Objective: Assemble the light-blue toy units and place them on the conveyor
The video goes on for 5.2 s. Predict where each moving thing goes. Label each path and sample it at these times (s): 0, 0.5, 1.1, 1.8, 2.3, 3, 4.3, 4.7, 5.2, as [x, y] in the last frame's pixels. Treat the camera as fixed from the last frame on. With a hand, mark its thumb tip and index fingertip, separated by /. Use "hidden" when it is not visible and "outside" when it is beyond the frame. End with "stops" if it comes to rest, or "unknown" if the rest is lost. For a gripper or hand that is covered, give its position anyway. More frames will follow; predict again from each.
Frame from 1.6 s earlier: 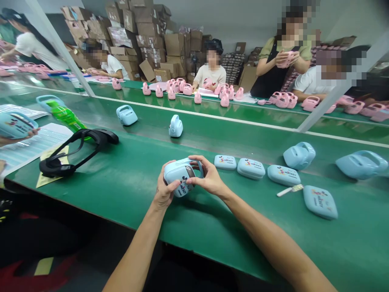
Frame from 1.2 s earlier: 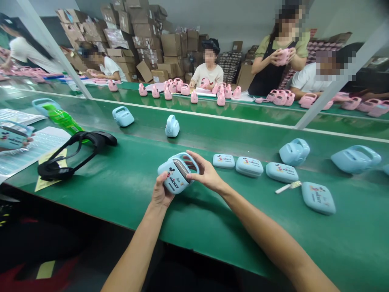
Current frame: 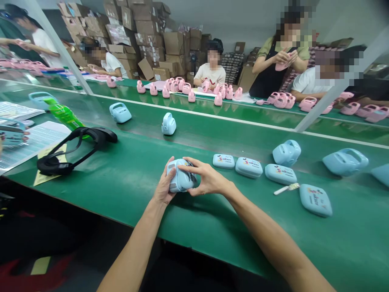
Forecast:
light-blue toy speaker with handle: [181, 176] [179, 175] [178, 176] [179, 178] [176, 179] [174, 169] [181, 172] [189, 158] [213, 129]
left hand: [176, 166]/[173, 158] [175, 166]/[174, 159] [182, 176]/[174, 161] [183, 174]/[175, 164] [180, 172]/[174, 165] [166, 168]/[159, 162] [160, 154]/[173, 158] [147, 161]/[152, 153] [152, 158]/[155, 153]
right hand: [189, 192]/[176, 168] [184, 197]/[177, 163] [184, 198]/[176, 162] [186, 198]/[175, 164] [180, 201]/[176, 163] [183, 167]/[182, 163] [185, 182]/[185, 160] [189, 163]/[194, 153] [205, 138]/[214, 131]

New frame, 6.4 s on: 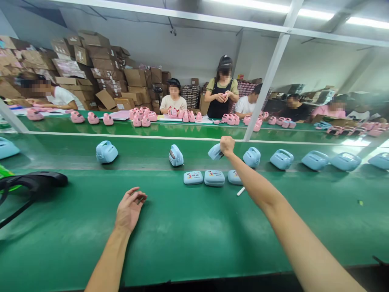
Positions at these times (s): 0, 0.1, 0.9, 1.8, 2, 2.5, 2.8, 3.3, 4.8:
light-blue toy speaker with handle: [216, 151] [207, 157] [151, 192] [148, 201] [149, 202] [153, 205] [154, 206] [159, 203] [154, 207]
light-blue Mickey cover: [193, 177] [193, 177] [192, 176] [160, 196] [159, 198] [163, 203] [162, 204] [154, 204] [164, 205]
left hand: [140, 191]/[138, 189] [155, 191]/[151, 182] [137, 194]/[144, 186] [150, 198]/[142, 191] [152, 199]/[144, 191] [157, 201]/[151, 193] [155, 199]/[155, 195] [148, 199]/[156, 194] [160, 202]/[153, 195]

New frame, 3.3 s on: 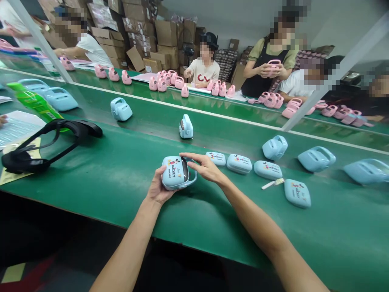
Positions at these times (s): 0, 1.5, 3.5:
light-blue toy speaker with handle: [179, 173] [175, 175] [169, 170]
light-blue Mickey cover: [173, 172] [182, 175] [168, 180]
left hand: [167, 165]/[175, 162] [179, 172]/[172, 163] [149, 157]/[161, 165]
right hand: [186, 165]/[178, 155] [180, 198]/[170, 163] [170, 184]/[174, 162]

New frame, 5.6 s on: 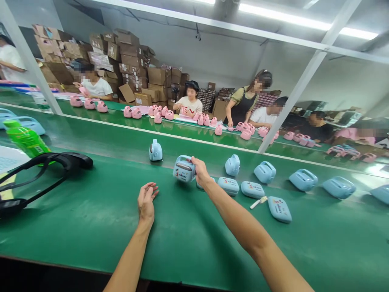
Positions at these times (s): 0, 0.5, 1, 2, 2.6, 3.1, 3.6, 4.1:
light-blue toy speaker with handle: [185, 169] [201, 157] [194, 158] stops
light-blue toy speaker with handle: [232, 165] [232, 165] [232, 165] [177, 187] [168, 191] [165, 196] [166, 199] [174, 201]
light-blue Mickey cover: [182, 173] [197, 157] [190, 158] stops
light-blue Mickey cover: [201, 182] [201, 182] [201, 182] [206, 181] [206, 183] [183, 187] [176, 197] [178, 200]
left hand: [152, 186]/[152, 184] [162, 189]/[162, 188] [165, 188]/[164, 187] [173, 189]/[169, 182] [159, 185]/[160, 181] [162, 187]/[155, 183] [168, 191]/[163, 185] [172, 193]/[171, 188]
right hand: [189, 155]/[187, 163] [198, 154]/[201, 153] [231, 158]/[233, 156] [205, 189]/[201, 176] [207, 189]/[198, 181] [184, 184]/[178, 179] [170, 220]/[168, 183] [178, 221]/[172, 186]

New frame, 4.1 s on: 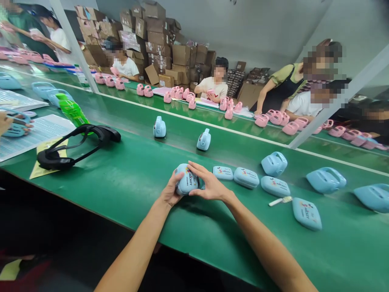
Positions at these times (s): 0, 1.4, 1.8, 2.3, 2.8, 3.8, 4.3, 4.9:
light-blue toy speaker with handle: [186, 179] [189, 180] [189, 180] [187, 173] [192, 173] [188, 172] [218, 144] [225, 141]
light-blue Mickey cover: [190, 180] [195, 181] [194, 181] [184, 174] [192, 182] [188, 182] [215, 145] [222, 142]
left hand: [185, 172]/[184, 168] [189, 176]/[185, 168] [191, 177]/[186, 168] [183, 172]/[178, 165] [172, 158]/[177, 169] [168, 159]/[177, 163] [171, 161]/[171, 157] [172, 163]/[171, 157]
right hand: [189, 199]/[186, 165] [190, 202]/[185, 169] [190, 202]/[183, 171] [186, 187]/[191, 157] [188, 184]/[192, 160] [199, 159]/[190, 166] [217, 139]/[216, 144] [238, 142]/[241, 136]

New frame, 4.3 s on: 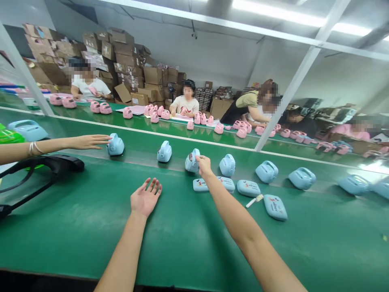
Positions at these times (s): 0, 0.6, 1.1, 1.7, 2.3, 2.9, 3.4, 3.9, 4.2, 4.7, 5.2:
light-blue toy speaker with handle: [227, 165] [227, 165] [226, 159] [170, 180] [159, 181] [158, 184] [152, 182] [142, 182] [139, 183] [141, 183] [143, 183]
light-blue Mickey cover: [201, 185] [201, 185] [201, 185] [204, 184] [195, 179] [189, 198] stops
black mesh pad: hidden hidden hidden hidden [160, 220] [160, 220] [160, 220] [155, 221] [184, 195] [190, 198] [190, 198]
left hand: [149, 184]/[149, 180] [151, 186]/[149, 180] [167, 185]/[162, 178] [162, 180]/[163, 175] [144, 179]/[154, 174] [147, 181]/[156, 177] [135, 182]/[149, 175] [122, 185]/[140, 174] [120, 186]/[138, 175] [122, 185]/[139, 175] [124, 184]/[140, 175]
right hand: [194, 154]/[194, 159] [214, 155]/[216, 149] [220, 153]/[219, 146] [198, 182]/[190, 173] [196, 175]/[189, 171] [195, 190]/[189, 186] [161, 229]/[161, 228] [161, 219]/[162, 217] [187, 197]/[186, 187] [194, 192]/[194, 189] [195, 193]/[197, 194]

